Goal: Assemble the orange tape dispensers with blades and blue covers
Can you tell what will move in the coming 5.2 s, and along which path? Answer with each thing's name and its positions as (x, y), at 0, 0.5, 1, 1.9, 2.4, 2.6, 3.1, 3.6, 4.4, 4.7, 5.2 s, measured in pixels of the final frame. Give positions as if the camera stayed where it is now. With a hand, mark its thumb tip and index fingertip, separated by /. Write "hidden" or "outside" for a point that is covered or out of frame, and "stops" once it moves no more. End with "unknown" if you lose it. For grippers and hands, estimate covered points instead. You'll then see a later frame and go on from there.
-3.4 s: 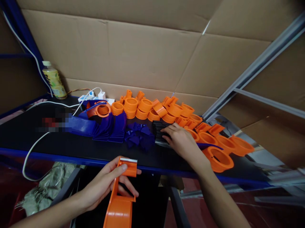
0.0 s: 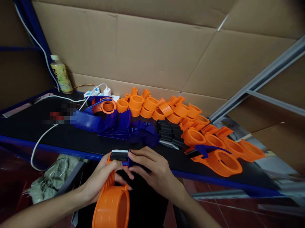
orange tape dispenser body: (112, 194) (114, 194) (115, 188) (106, 176) (116, 174) (122, 166) (128, 171) (111, 176) (116, 174) (148, 179) (204, 134)
small blue end cap: (128, 161) (127, 165) (127, 159) (110, 151) (101, 147) (98, 149) (105, 155) (103, 194) (113, 179) (116, 173) hidden
curved blue cover: hidden hidden hidden (124, 123) (127, 114) (129, 114) (127, 149) (132, 180) (137, 177) (141, 160) (195, 126)
left hand: (125, 160)/(124, 156) (126, 162)/(126, 156) (106, 158)/(122, 144) (101, 142)/(109, 138) (101, 140)/(115, 131) (100, 142)/(107, 131) (111, 154)/(111, 143) (118, 201)/(115, 154) (123, 196)/(118, 153) (115, 171)/(121, 142) (127, 168)/(140, 173)
right hand: (134, 167)/(129, 155) (137, 168)/(127, 159) (145, 175)/(135, 162) (130, 121)/(132, 127) (134, 108)/(134, 99) (133, 114)/(129, 109) (135, 159)/(126, 153) (129, 170)/(131, 163) (137, 173)/(134, 163) (164, 171)/(149, 157) unknown

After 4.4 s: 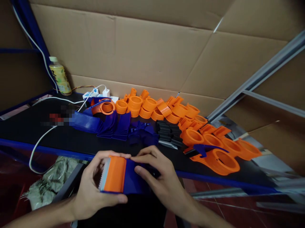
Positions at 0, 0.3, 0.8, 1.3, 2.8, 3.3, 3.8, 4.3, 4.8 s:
orange tape dispenser body: (116, 175) (147, 179) (202, 133) (216, 121) (226, 121) hidden hidden hidden hidden
small blue end cap: (112, 179) (116, 173) hidden hidden hidden hidden hidden hidden hidden
curved blue cover: (136, 177) (141, 161) (193, 126) (210, 114) hidden hidden hidden hidden hidden
orange tape dispenser with blue cover: (216, 159) (216, 159) (216, 159) (216, 159) hidden hidden (223, 114) (225, 114) (228, 114)
left hand: (123, 196)/(117, 154) (114, 172)/(120, 143) (127, 169)/(140, 173) (132, 174)/(142, 181) (135, 177)/(143, 183) (135, 177)/(143, 186) (135, 178)/(144, 185) stops
right hand: (136, 173)/(134, 164) (163, 171)/(148, 157) unknown

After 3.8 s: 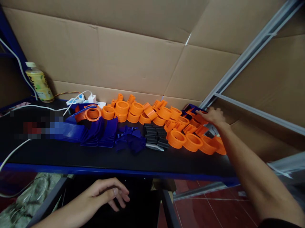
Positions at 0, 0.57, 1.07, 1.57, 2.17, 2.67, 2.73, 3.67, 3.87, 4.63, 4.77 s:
orange tape dispenser body: (183, 121) (183, 121) (183, 116) (184, 112) (124, 183) (104, 198) (105, 196) (111, 204) stops
serrated metal blade: hidden hidden hidden hidden hidden (150, 146) (150, 145) (123, 166) (123, 169) (120, 165) (120, 165)
left hand: (119, 186)/(129, 192) (119, 188)/(128, 194) (120, 188)/(129, 193) (121, 189)/(129, 196) (101, 177)/(112, 153) (106, 163)/(117, 171) (105, 162)/(116, 170) (120, 176)/(123, 172) (122, 181)/(125, 176) (119, 172)/(123, 173) (119, 173)/(123, 173)
right hand: (196, 109)/(206, 107) (179, 115)/(176, 107) unknown

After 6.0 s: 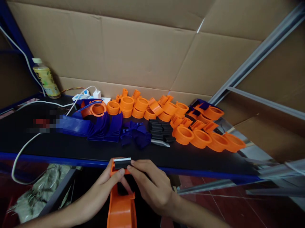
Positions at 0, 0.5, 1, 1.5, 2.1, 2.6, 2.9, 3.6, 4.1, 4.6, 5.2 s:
orange tape dispenser body: (122, 199) (115, 200) (110, 197) (110, 194) (107, 198) (110, 201) (112, 202) (115, 204) (116, 186) (122, 178) (116, 186)
serrated metal blade: (122, 159) (121, 159) (117, 155) (112, 149) (112, 152) (117, 155) (116, 157) (112, 158) (102, 158) (101, 155) (99, 152)
black roller: (122, 165) (118, 164) (117, 161) (113, 155) (113, 157) (117, 161) (115, 164) (112, 165) (106, 162) hidden hidden
small blue end cap: hidden hidden hidden (128, 157) (131, 160) (127, 166) (125, 168) (123, 169) (117, 160) (106, 162) (93, 165)
left hand: (123, 165)/(127, 168) (120, 164)/(124, 168) (118, 158)/(121, 166) (114, 155)/(118, 160) (114, 157)/(119, 163) (118, 160)/(120, 160) (120, 166)/(119, 161) (106, 167)/(118, 150) (104, 181)/(112, 149) (86, 154)/(112, 141) (95, 162)/(107, 145)
right hand: (137, 174)/(128, 167) (138, 176)/(127, 172) (144, 139)/(137, 137) (128, 166)/(125, 148) (129, 170)/(127, 151) (129, 175)/(125, 158) (129, 176)/(124, 161) (136, 170)/(125, 155) (126, 214)/(122, 173) (127, 176)/(116, 176) (119, 119)/(123, 116)

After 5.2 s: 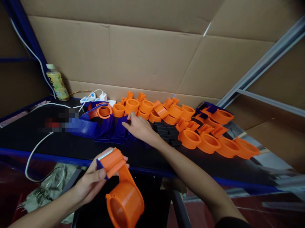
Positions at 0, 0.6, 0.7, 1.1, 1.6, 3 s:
orange tape dispenser body: (122, 188) (122, 181) (124, 179) (128, 181) (114, 178) (211, 109)
serrated metal blade: (106, 154) hidden hidden hidden (103, 175) hidden
small blue end cap: (100, 166) (100, 159) (100, 157) (105, 160) (105, 196) hidden
curved blue cover: (121, 127) (130, 120) (123, 141) (127, 159) (135, 186) (211, 99)
left hand: (102, 164)/(113, 147) (104, 152)/(114, 148) (105, 151)/(115, 145) (113, 155)/(117, 144) (121, 206)/(120, 158) (135, 188)/(140, 184)
right hand: (125, 121)/(129, 118) (137, 123)/(132, 117) (138, 144)/(131, 136) (141, 170)/(132, 159) (133, 177)/(134, 169) (217, 103)/(225, 98)

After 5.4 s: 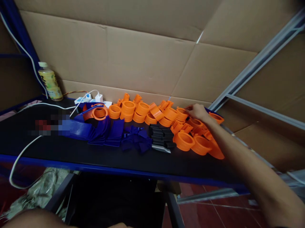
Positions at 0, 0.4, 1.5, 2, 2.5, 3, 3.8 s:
orange tape dispenser body: (182, 114) (187, 98) (119, 174) (121, 180) (127, 193) (124, 195) (121, 201)
serrated metal blade: hidden hidden (159, 149) (137, 144) (130, 147) (129, 149) (133, 156)
right hand: (185, 109)/(185, 111) (198, 100)/(197, 101) (163, 149)/(162, 150) (143, 147)/(142, 147) (142, 142)/(137, 136) (136, 142)/(132, 138) (131, 146)/(127, 143)

